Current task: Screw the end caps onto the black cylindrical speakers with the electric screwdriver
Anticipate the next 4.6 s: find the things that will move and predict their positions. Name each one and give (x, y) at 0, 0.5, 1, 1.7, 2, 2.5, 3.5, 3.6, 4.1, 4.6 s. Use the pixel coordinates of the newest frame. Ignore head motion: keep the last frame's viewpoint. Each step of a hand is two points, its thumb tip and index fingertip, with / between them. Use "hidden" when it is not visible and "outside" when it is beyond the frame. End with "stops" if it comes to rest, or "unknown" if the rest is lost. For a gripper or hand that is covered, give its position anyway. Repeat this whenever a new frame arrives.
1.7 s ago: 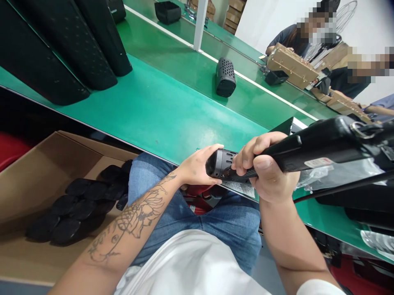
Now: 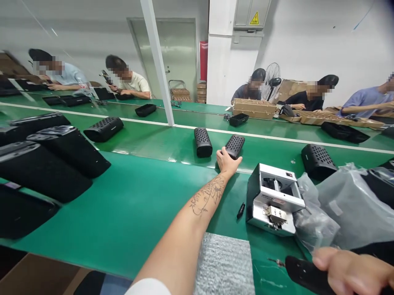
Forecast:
black electric screwdriver: (362, 272) outside hidden outside outside outside outside hidden outside outside
black perforated cylindrical speaker: (233, 148) (221, 201) stops
black perforated cylindrical speaker: (203, 142) (201, 139) (193, 226) (213, 260) (214, 262) (215, 261) (220, 257) (221, 259) (217, 260) (217, 260)
left hand: (240, 158)/(225, 146) (212, 146)/(195, 144) (172, 264)/(170, 218) outside/(188, 239) outside/(188, 239) outside/(188, 239) outside/(184, 237) outside/(185, 241) stops

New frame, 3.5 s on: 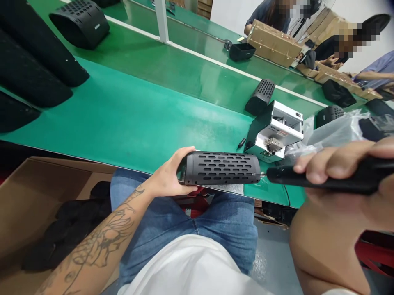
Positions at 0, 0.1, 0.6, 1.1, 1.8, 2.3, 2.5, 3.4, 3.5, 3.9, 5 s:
black electric screwdriver: (348, 175) (335, 191) (303, 169) (292, 181) (289, 169) (359, 124) (343, 130) (250, 166) (243, 164) (241, 167) (362, 135)
black perforated cylindrical speaker: (220, 168) (220, 169) (216, 169) (215, 170) (213, 170) (219, 169) (220, 168) (210, 169) (210, 170) (208, 170) (229, 180)
left hand: (195, 187)/(195, 148) (196, 187)/(196, 151) (197, 187)/(197, 152) (197, 187)/(197, 153) (196, 188)/(197, 152) (197, 186)/(196, 153) (197, 185)/(195, 153) (200, 189)/(197, 153) (200, 189)/(198, 153) (200, 189)/(198, 153) (222, 204)/(251, 178)
right hand: (389, 169)/(367, 152) (388, 204)/(349, 170) (282, 176)/(275, 165) (256, 190)/(265, 174) (244, 184)/(252, 173) (338, 110)/(340, 120) (321, 115)/(322, 125) (204, 176)/(219, 157) (196, 176)/(208, 163) (191, 188)/(203, 177) (329, 123)/(323, 132)

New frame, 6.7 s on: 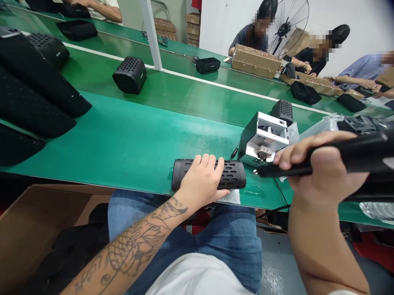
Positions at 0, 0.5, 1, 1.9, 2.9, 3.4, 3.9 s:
black electric screwdriver: (336, 159) (319, 139) (289, 184) (264, 178) (321, 147) (237, 179) (211, 172)
black perforated cylindrical speaker: (209, 175) (217, 178) (215, 180) (215, 181) (213, 179) (205, 182) (199, 182)
left hand: (227, 191)/(221, 160) (222, 199)/(223, 163) (215, 196)/(217, 165) (215, 194)/(216, 165) (205, 192)/(204, 157) (199, 199)/(194, 163) (200, 200)/(196, 166)
right hand: (308, 148)/(309, 146) (297, 131)/(298, 138) (256, 190)/(258, 176) (223, 192)/(233, 181) (306, 132)/(308, 142) (195, 180)/(218, 154) (167, 189)/(185, 176)

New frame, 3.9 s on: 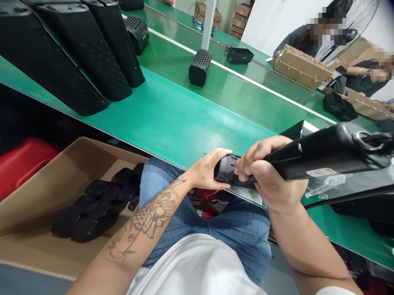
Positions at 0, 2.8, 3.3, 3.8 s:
black electric screwdriver: (305, 157) hidden hidden outside
black perforated cylindrical speaker: (237, 170) (285, 109) stops
black perforated cylindrical speaker: (199, 67) (220, 71) (285, 166) (261, 177)
left hand: (228, 187)/(233, 155) (219, 81)/(204, 73) (233, 185)/(233, 147) (222, 187)/(230, 155)

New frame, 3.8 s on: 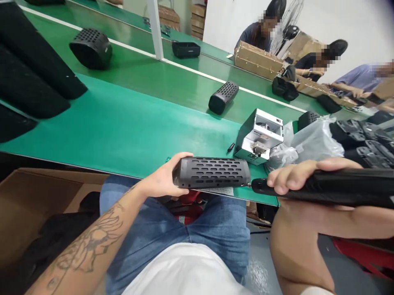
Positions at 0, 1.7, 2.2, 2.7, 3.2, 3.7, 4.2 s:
black electric screwdriver: (332, 187) (300, 135) (309, 136) (292, 171) (254, 159) (247, 159) (290, 144)
black perforated cylindrical speaker: (212, 173) (209, 163) (203, 167) (184, 170) (160, 171) (140, 173) (169, 168)
right hand: outside/(326, 170) (310, 123)/(294, 131) (314, 131)/(290, 133) (335, 158)/(311, 145) (283, 171)/(238, 154) (274, 181)/(229, 159) (389, 121)/(295, 126)

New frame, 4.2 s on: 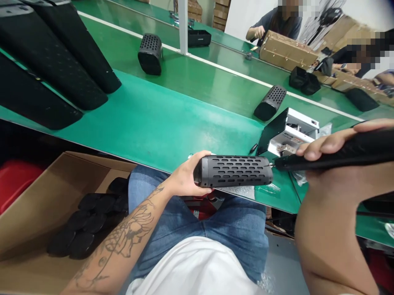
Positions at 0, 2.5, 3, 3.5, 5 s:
black electric screwdriver: (348, 152) (361, 144) (388, 162) (282, 199) (383, 131)
left hand: (209, 190)/(212, 155) (207, 188)/(209, 153) (209, 188)/(210, 153) (212, 191)/(212, 154) (217, 228)/(221, 198)
right hand: outside/(359, 131) outside/(345, 139) outside unknown

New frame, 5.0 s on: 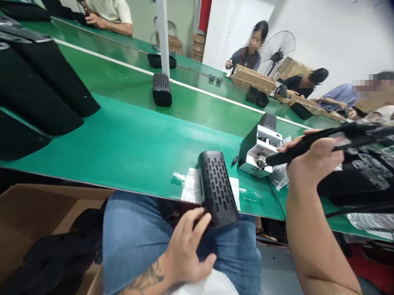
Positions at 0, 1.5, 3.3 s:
black electric screwdriver: (314, 143) (313, 176) (309, 188)
black perforated cylindrical speaker: (217, 188) (212, 179) (218, 182)
left hand: (207, 248)/(208, 214) (227, 194)/(225, 167) (212, 198)/(212, 167)
right hand: (347, 135)/(309, 136) (340, 199)/(286, 171) (355, 192)/(310, 169)

